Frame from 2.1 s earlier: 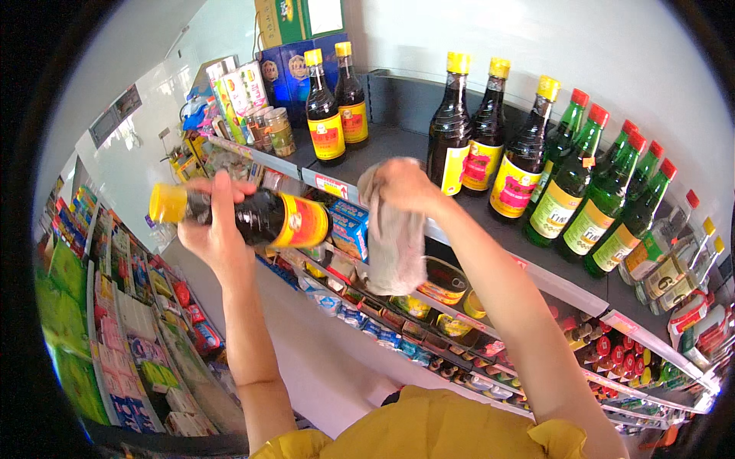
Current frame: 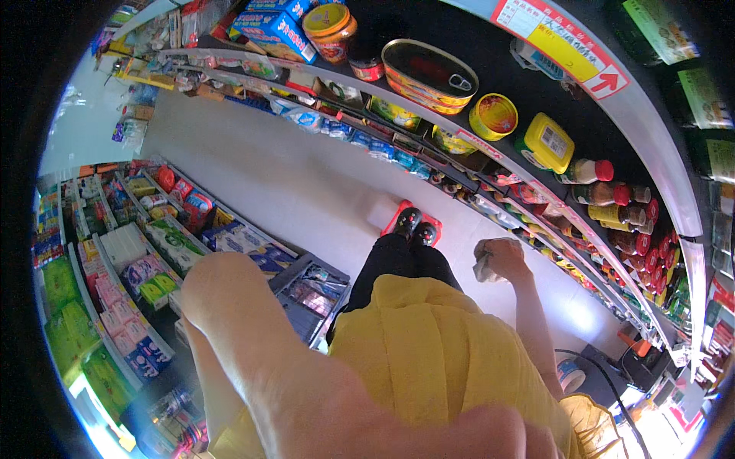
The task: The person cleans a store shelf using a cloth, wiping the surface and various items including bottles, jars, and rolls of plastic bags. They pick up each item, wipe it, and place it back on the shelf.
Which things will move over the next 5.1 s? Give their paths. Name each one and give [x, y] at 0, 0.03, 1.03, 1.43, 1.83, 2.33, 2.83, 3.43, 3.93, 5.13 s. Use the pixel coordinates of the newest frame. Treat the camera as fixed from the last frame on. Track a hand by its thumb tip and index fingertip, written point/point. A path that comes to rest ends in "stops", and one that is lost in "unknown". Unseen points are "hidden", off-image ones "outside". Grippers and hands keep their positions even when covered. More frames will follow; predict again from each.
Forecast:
grey cleaning cloth: [483, 266] [482, 262] [493, 258] [494, 242] [473, 277] [468, 275] [454, 281] [426, 250] [413, 228] [390, 204]
left hand: [473, 354]/[478, 339] [474, 349]/[476, 334] [347, 257]/[345, 243] [340, 274]/[341, 263] [354, 274]/[356, 267] [340, 285]/[341, 280] [334, 278]/[336, 272] [323, 283]/[323, 277] [304, 256]/[305, 250] [272, 225]/[272, 220]
right hand: [490, 260]/[483, 256] [489, 259]/[481, 255] [497, 252]/[491, 249] [502, 236]/[495, 229] [485, 267]/[483, 262] [481, 268]/[481, 260] [464, 273]/[463, 268] [430, 243]/[427, 235] [413, 220]/[413, 216] [394, 194]/[391, 188]

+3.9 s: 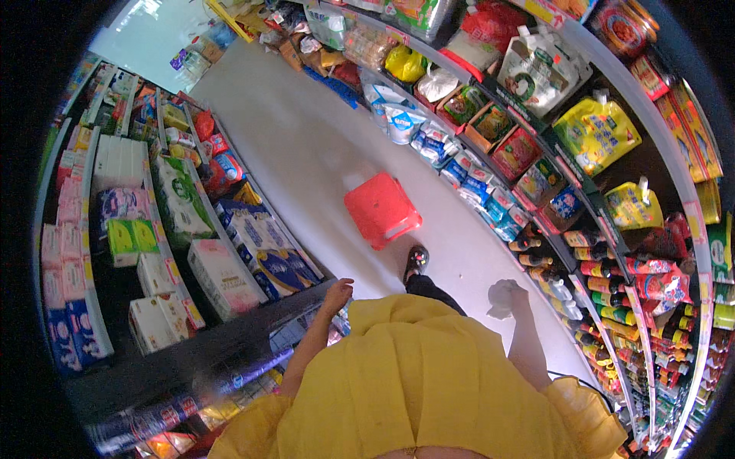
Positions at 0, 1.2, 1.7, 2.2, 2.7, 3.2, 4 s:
grey cleaning cloth: [502, 298] [489, 261] [501, 38] outside outside hidden hidden
left hand: [348, 286]/[351, 279] [327, 229]/[329, 223] [355, 186]/[358, 176] [344, 158]/[349, 150] [313, 122]/[322, 117] outside outside
right hand: [507, 289]/[505, 284] [499, 251]/[496, 243] [521, 59]/[514, 31] outside outside unknown

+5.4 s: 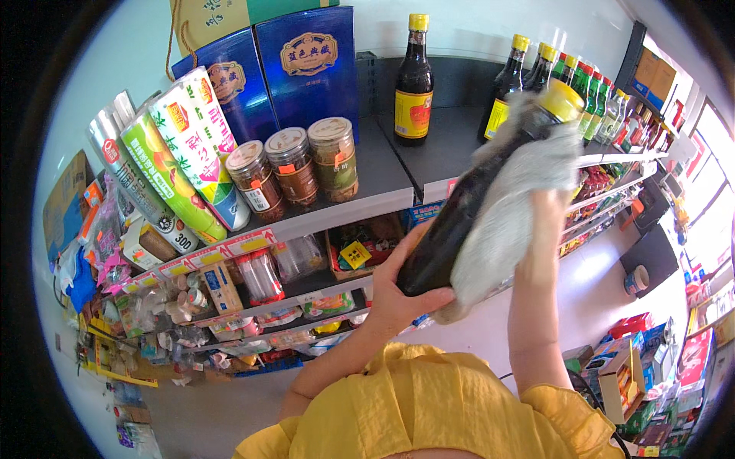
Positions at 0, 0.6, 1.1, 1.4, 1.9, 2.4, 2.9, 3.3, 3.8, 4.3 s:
grey cleaning cloth: [511, 212] [489, 206] [452, 262] [484, 220] [500, 228] [520, 176] [468, 231] [467, 241] [460, 275] [469, 274]
dark bottle with yellow cap and label: [477, 201] [449, 223] [441, 194] [460, 191] [487, 161] [485, 180] [476, 168] [482, 169] [448, 186] [497, 110]
left hand: [461, 294]/[436, 222] [395, 293]/[445, 275] [423, 279]/[397, 233] [434, 263]/[402, 217] [461, 248]/[444, 209] [441, 223]/[455, 201] [514, 140]/[516, 129] [526, 150]/[512, 143] [528, 55]/[512, 81] [530, 44]/[515, 40]
right hand: [546, 166]/[552, 139] [473, 175]/[458, 135] [411, 267]/[460, 199] [466, 213]/[495, 158] [487, 203]/[518, 136] [526, 129]/[524, 99] [445, 203]/[450, 158] [442, 207]/[447, 159] [456, 248]/[439, 206] [480, 253]/[475, 227]

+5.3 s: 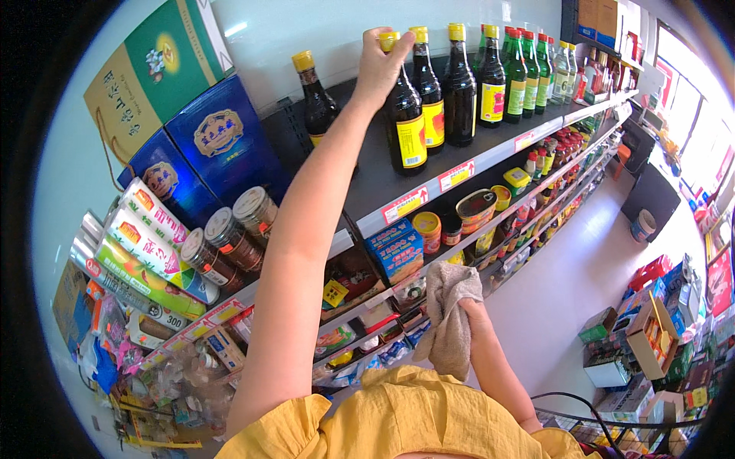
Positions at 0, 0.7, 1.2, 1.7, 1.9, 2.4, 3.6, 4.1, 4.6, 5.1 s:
grey cleaning cloth: [450, 316] [435, 258] [465, 170] [424, 236] [430, 258] [419, 238] [407, 312] [420, 308] [371, 319] [369, 195]
dark bottle with yellow cap and label: [320, 112] [330, 116] [344, 144] [398, 292] [401, 294] [399, 244] [377, 246] [354, 252] [289, 329] [264, 361]
left hand: [410, 40]/[393, 36] [353, 119]/[312, 113] [380, 170]/[324, 132] [424, 326]/[400, 242] [425, 335]/[400, 249] [411, 319]/[369, 266] [405, 328]/[352, 273] [328, 332]/[318, 256] [286, 317]/[265, 310] [228, 355]/[215, 345]
right hand: [458, 297]/[449, 275] [441, 253]/[440, 218] [448, 195]/[456, 152] [396, 242]/[405, 190] [394, 268]/[402, 211] [388, 249]/[392, 229] [364, 332]/[393, 258] [387, 352]/[382, 276] [340, 350]/[335, 286] [354, 180]/[358, 163]

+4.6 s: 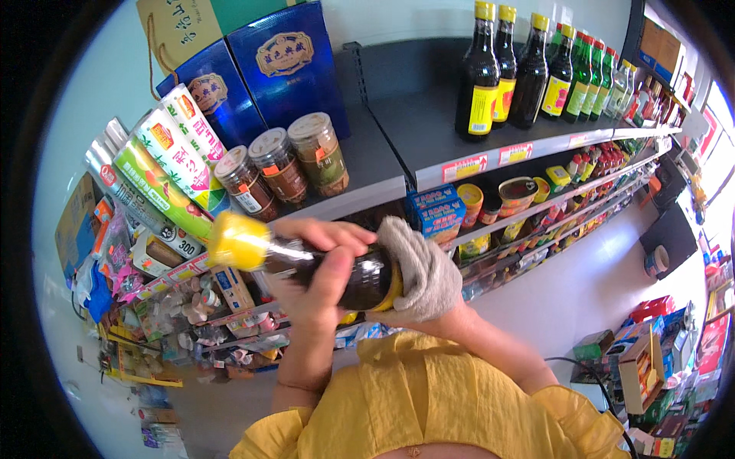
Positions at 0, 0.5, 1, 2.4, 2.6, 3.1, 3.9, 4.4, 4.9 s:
grey cleaning cloth: [420, 273] [436, 147] [416, 135] [379, 150] [397, 155] [457, 153] [490, 311] [476, 298] [442, 291]
dark bottle with yellow cap and label: [327, 270] [265, 296] [252, 288] [271, 309] [267, 314] [244, 307] [427, 77] [439, 78] [428, 78]
left hand: [342, 251]/[315, 239] [251, 290]/[236, 276] [244, 291]/[235, 286] [265, 300]/[253, 291] [264, 302]/[251, 291] [259, 292]/[240, 288] [443, 41]/[434, 43] [453, 47]/[443, 48] [446, 40]/[425, 31]
right hand: [375, 304]/[391, 230] [424, 128]/[429, 113] [402, 123]/[411, 114] [410, 164]/[391, 170] [426, 157]/[423, 162] [464, 135]/[452, 138] [504, 297]/[492, 295] [494, 293]/[480, 284] [467, 280]/[451, 269]

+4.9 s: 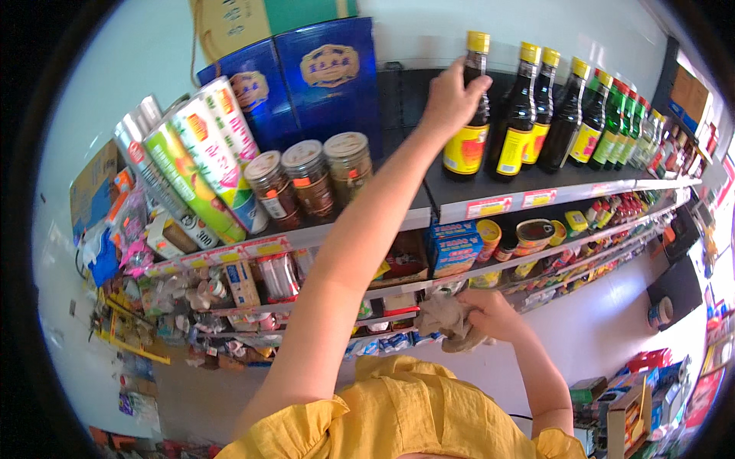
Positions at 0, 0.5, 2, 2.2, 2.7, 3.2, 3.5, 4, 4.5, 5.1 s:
grey cleaning cloth: [448, 321] [368, 139] [411, 195] [410, 196] [412, 214] [407, 218] [429, 278] [415, 271] [403, 256] [431, 308]
dark bottle with yellow cap and label: [467, 117] [441, 119] stops
clear jar with olive-green label: [349, 166] [349, 166] [349, 166] [355, 176] [359, 177] [360, 159] [402, 209] [408, 294] [398, 299] [395, 283]
left hand: [489, 81]/[470, 68] [381, 229]/[381, 222] [353, 175]/[350, 144] [348, 174]/[350, 146] [371, 178]/[361, 136] [374, 181]/[346, 108] [415, 250]/[380, 165] [420, 316]/[409, 273] [410, 311]/[395, 274] [367, 295]/[390, 267]
right hand: [474, 314]/[460, 302] [385, 137]/[375, 117] [416, 154]/[409, 160] [414, 155]/[408, 159] [402, 186]/[387, 174] [398, 209]/[405, 160] [423, 269]/[444, 213] [429, 295]/[427, 272] [415, 283]/[406, 256] [430, 317]/[427, 283]

